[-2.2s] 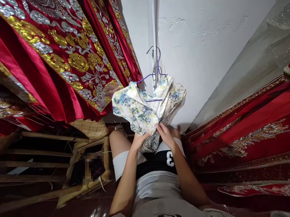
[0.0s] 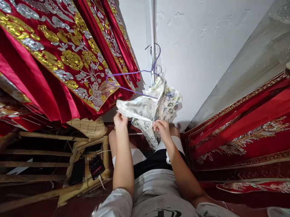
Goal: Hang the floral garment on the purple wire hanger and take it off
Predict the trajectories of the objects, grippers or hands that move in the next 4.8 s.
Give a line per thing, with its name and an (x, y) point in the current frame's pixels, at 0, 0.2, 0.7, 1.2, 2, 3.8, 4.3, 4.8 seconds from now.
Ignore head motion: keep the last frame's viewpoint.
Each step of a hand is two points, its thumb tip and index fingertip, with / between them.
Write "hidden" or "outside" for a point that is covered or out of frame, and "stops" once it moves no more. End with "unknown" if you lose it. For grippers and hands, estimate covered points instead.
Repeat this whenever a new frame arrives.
white and blue floral garment: (152, 110) (155, 118) (157, 132) (150, 126) (153, 115) (126, 129) (146, 115) (142, 112)
purple wire hanger: (147, 77) (147, 77) (147, 77) (147, 77) (157, 76) hidden hidden (152, 77)
right hand: (155, 123)/(153, 127) (156, 126)/(158, 132) (151, 118)/(151, 121) (161, 101)/(154, 95) (177, 103)/(179, 89) (165, 128)/(164, 104) (158, 123)/(159, 129) (152, 125)/(154, 134)

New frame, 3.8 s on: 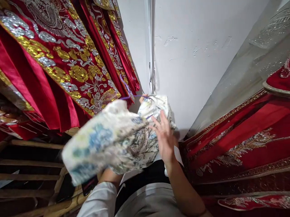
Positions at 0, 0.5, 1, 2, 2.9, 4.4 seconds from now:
white and blue floral garment: (125, 139) (145, 124) (141, 120) (146, 119) (148, 116) (152, 122)
right hand: (163, 138)/(162, 114) (156, 132)/(157, 138) (150, 134)/(153, 144) (156, 136)/(158, 142) (151, 137)/(153, 141) (154, 138)/(155, 142)

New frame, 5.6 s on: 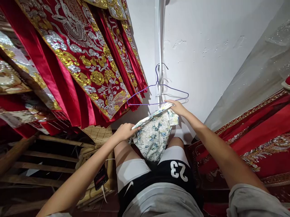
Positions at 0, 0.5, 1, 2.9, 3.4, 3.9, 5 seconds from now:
white and blue floral garment: (154, 131) (155, 127) (157, 129) (165, 116) (126, 157) (152, 118) (151, 118)
purple wire hanger: (158, 89) (158, 89) (162, 91) (156, 84) (122, 108) (169, 83) (162, 89)
left hand: (141, 129)/(133, 134) (137, 118)/(133, 118) (138, 100)/(140, 97) (137, 96)/(135, 100) (129, 91)/(138, 104) (131, 111)/(142, 110) (146, 134)/(139, 128)
right hand: (171, 107)/(165, 103) (181, 108)/(180, 110) (174, 115)/(167, 113) (213, 83)/(185, 86) (155, 131)/(151, 107) (176, 108)/(187, 87) (159, 133)/(160, 139)

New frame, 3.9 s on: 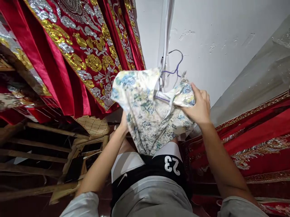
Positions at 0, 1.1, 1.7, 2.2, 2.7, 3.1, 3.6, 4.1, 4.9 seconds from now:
white and blue floral garment: (150, 113) (149, 113) (159, 112) (158, 117) (154, 110) (163, 116) (158, 137) (157, 130) (161, 124)
purple wire hanger: (172, 77) (164, 83) stops
left hand: (129, 104)/(140, 104) (143, 129)/(136, 123) (156, 134)/(155, 138) (159, 95)/(162, 91) unknown
right hand: (176, 104)/(189, 83) (156, 129)/(157, 134) (165, 103)/(164, 107) (165, 91)/(164, 96) (158, 120)/(158, 123) (164, 129)/(165, 134) (162, 117)/(153, 124) (164, 106)/(160, 101) (184, 112)/(176, 108)

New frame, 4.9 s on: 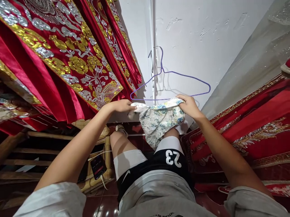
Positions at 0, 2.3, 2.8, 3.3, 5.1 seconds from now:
white and blue floral garment: (159, 121) (116, 116) (146, 113) (144, 115) (148, 106)
purple wire hanger: (164, 78) hidden hidden (151, 79) (151, 79)
right hand: (180, 106)/(172, 103) (109, 193)/(110, 133) (162, 120)/(162, 126) (155, 124)/(157, 134) (154, 115)/(154, 120)

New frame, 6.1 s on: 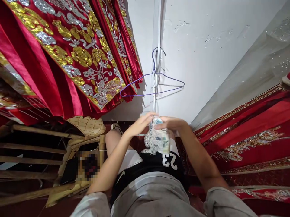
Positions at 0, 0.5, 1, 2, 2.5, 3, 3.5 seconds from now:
white and blue floral garment: (157, 137) (149, 122) (151, 120) (156, 113) (132, 136) (146, 113) (150, 114)
purple wire hanger: (154, 79) (154, 79) (160, 81) (155, 77) (111, 94) (165, 80) (158, 78)
left hand: (153, 119)/(154, 120) (127, 114)/(124, 115) (135, 88)/(140, 88) (129, 80)/(125, 81) (117, 76)/(124, 91) (127, 95)/(138, 97) (140, 124)/(137, 119)

